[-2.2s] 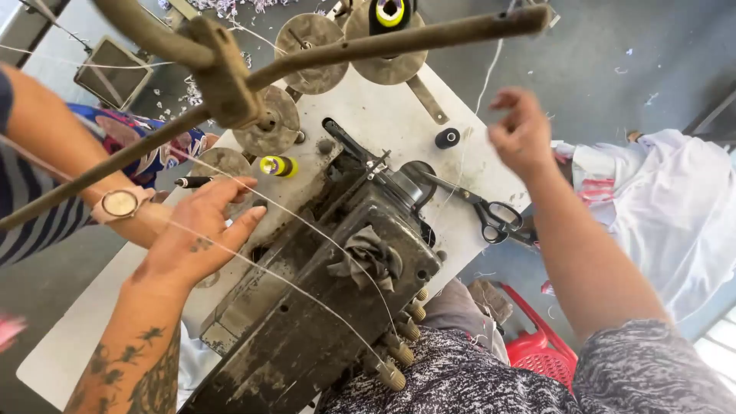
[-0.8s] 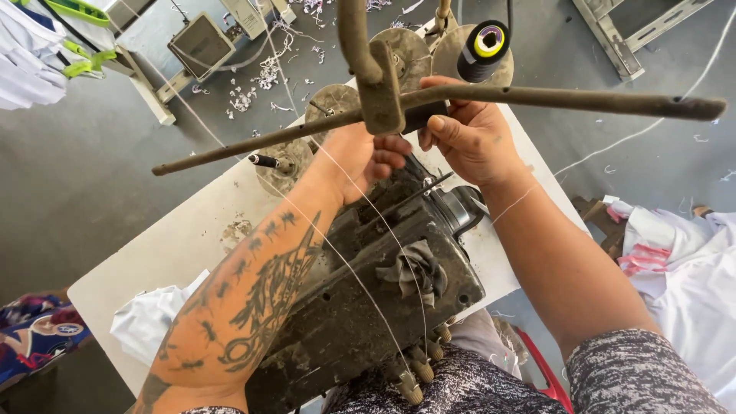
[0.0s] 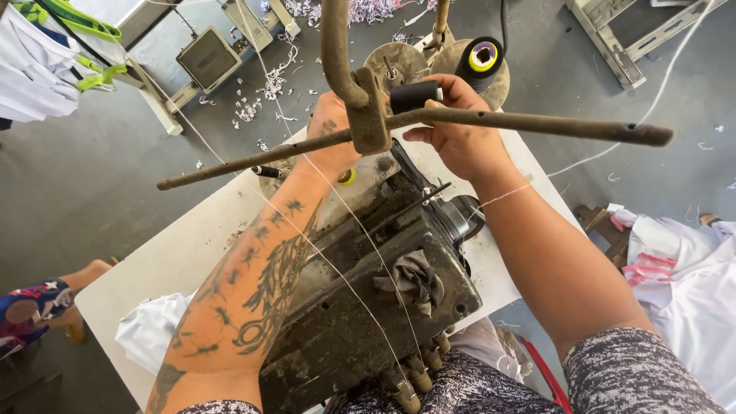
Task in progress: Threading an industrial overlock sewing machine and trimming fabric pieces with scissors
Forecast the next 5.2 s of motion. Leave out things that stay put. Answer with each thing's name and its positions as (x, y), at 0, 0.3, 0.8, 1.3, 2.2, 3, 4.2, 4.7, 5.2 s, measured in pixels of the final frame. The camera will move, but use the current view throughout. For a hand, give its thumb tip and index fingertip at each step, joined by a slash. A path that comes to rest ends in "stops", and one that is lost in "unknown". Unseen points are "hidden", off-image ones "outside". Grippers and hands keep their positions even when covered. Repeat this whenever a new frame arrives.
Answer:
small black thread spool: (415, 95) (410, 75) (397, 70) (386, 66) stops
left hand: (383, 101)/(387, 111) (383, 100)/(377, 115) (375, 90)/(372, 97) (377, 73)/(353, 47) (386, 135)/(394, 145) (408, 153)/(408, 155) (402, 171)/(389, 194) (405, 154)/(455, 132) (420, 188)/(416, 142)
right hand: (419, 108)/(419, 88) (406, 78)/(428, 75) (358, 63)/(389, 50) (390, 78)/(390, 63) (439, 163)/(434, 157) (399, 157)/(392, 159) (427, 161)/(419, 152) (420, 192)/(418, 188) (452, 154)/(437, 155)

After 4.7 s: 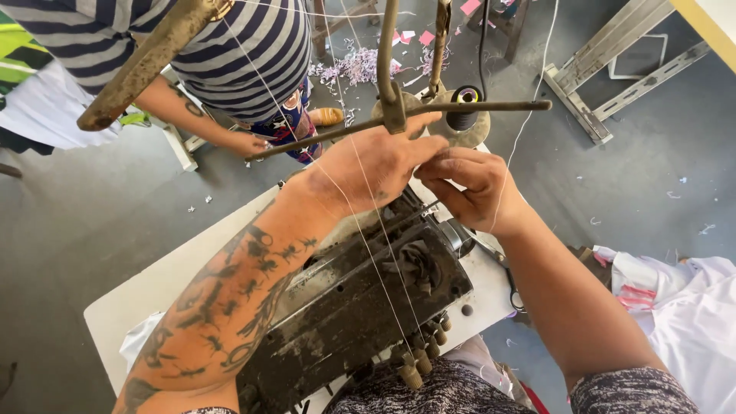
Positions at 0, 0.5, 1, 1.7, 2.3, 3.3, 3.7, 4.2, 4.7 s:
left hand: (409, 156)/(445, 139) (420, 180)/(418, 141) (422, 148)/(407, 151) (422, 136)/(421, 136) (432, 131)/(428, 138) (435, 107)/(406, 115) (430, 101)/(403, 114) (362, 142)/(355, 149) (429, 138)/(432, 152)
right hand: (420, 179)/(419, 176) (443, 151)/(432, 155) (429, 146)/(428, 149) (416, 121)/(413, 127) (425, 143)/(427, 133) (461, 130)/(460, 148) (434, 131)/(432, 146) (499, 139)/(501, 115) (457, 107)/(456, 90)

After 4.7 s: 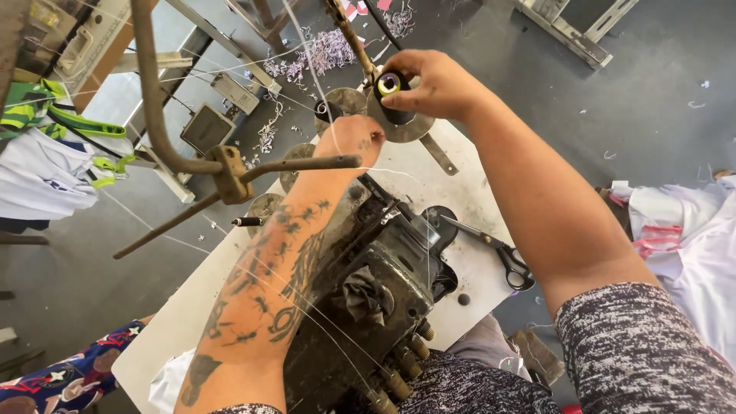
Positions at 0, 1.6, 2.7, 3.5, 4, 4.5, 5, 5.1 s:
left hand: (374, 136)/(382, 149) (356, 74)/(367, 84) unknown
right hand: (387, 100)/(384, 79) (388, 70)/(385, 72) (519, 52)/(517, 63) (451, 120)/(454, 129) (461, 116)/(465, 123) (466, 123)/(468, 128) (471, 129)/(474, 131) (464, 128)/(466, 130)

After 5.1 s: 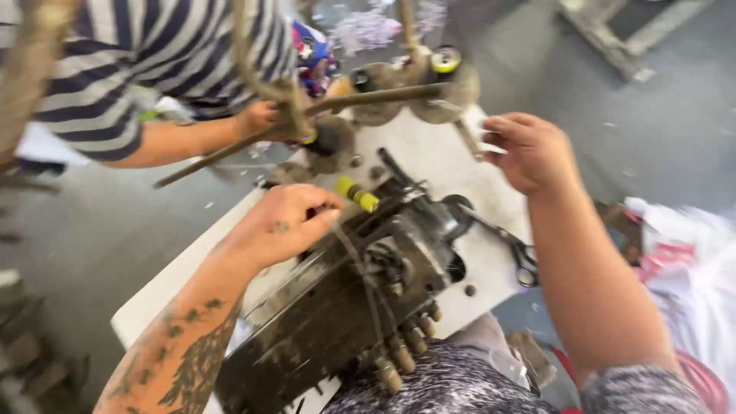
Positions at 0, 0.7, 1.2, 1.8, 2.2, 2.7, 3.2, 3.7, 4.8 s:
left hand: (339, 214)/(346, 207) (462, 138)/(464, 146) (478, 41)/(473, 54) outside (461, 91)/(480, 97) (435, 136)/(452, 143) (427, 135)/(441, 151) (411, 77)/(425, 120) outside/(414, 42)
right hand: (495, 124)/(497, 126) (477, 109)/(473, 110) (479, 60)/(475, 59) (582, 61)/(582, 52) (500, 132)/(498, 134) (463, 172)/(459, 169) (444, 111)/(432, 99) (425, 86)/(409, 83) outside

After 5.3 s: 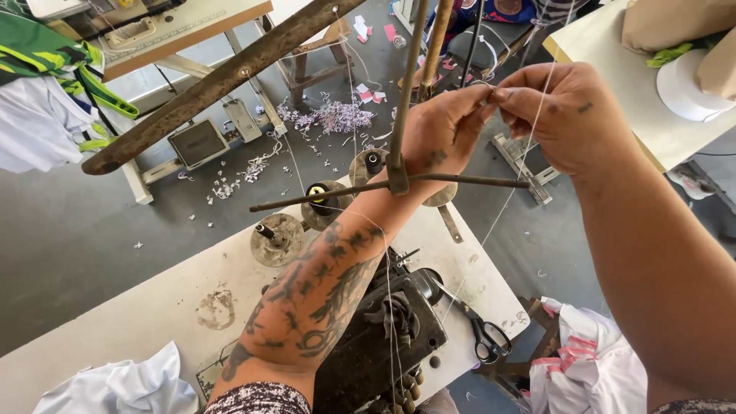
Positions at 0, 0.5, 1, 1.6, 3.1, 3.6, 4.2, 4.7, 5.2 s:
large black thread cone with yellow core: (322, 199) (322, 199) (322, 199) (322, 199) (322, 199) (322, 199) (329, 202) (293, 207) (307, 213)
left hand: (493, 106)/(499, 99) (493, 108)/(490, 119) (481, 125)/(474, 138) (484, 119)/(493, 108) (484, 139)/(488, 144) (253, 258)/(266, 264) (339, 216)/(320, 188) (291, 191)/(265, 203) (286, 215)/(282, 182)
right hand: (498, 93)/(495, 105) (497, 104)/(495, 107) (491, 124)/(488, 126) (503, 109)/(500, 120) (520, 113)/(529, 129) (522, 226)/(519, 211) (459, 249)/(454, 241) (348, 221)/(327, 191) (325, 237)/(307, 187)

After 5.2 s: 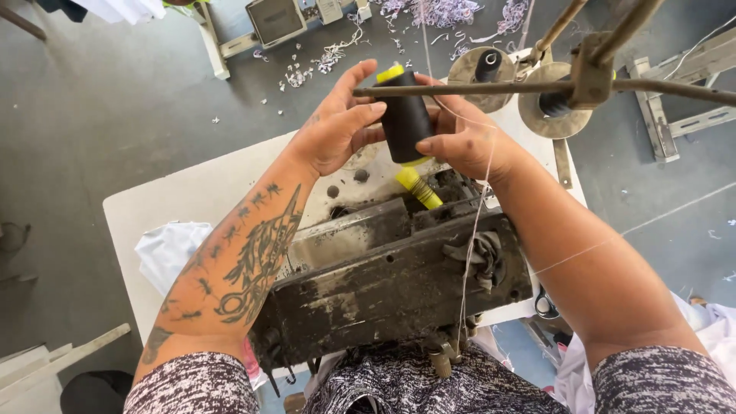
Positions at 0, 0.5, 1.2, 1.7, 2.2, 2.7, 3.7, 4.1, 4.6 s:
large black thread cone with yellow core: (405, 115) (400, 114) (425, 112) (434, 112) (437, 112) (443, 68) (409, 101) stops
left hand: (382, 112)/(381, 70) (378, 76)/(424, 112) (375, 81)/(419, 100) (387, 119)/(388, 113) (377, 111)/(383, 100) (388, 115)/(394, 113) (383, 89)/(390, 91) (395, 32)/(403, 22) outside
right hand: (423, 149)/(410, 82) (443, 113)/(427, 82) (454, 108)/(443, 83) (466, 104)/(455, 77) (471, 107)/(457, 75) (447, 84)/(465, 46) (406, 97)/(403, 45) (410, 59)/(409, 61) (450, 138)/(445, 140)

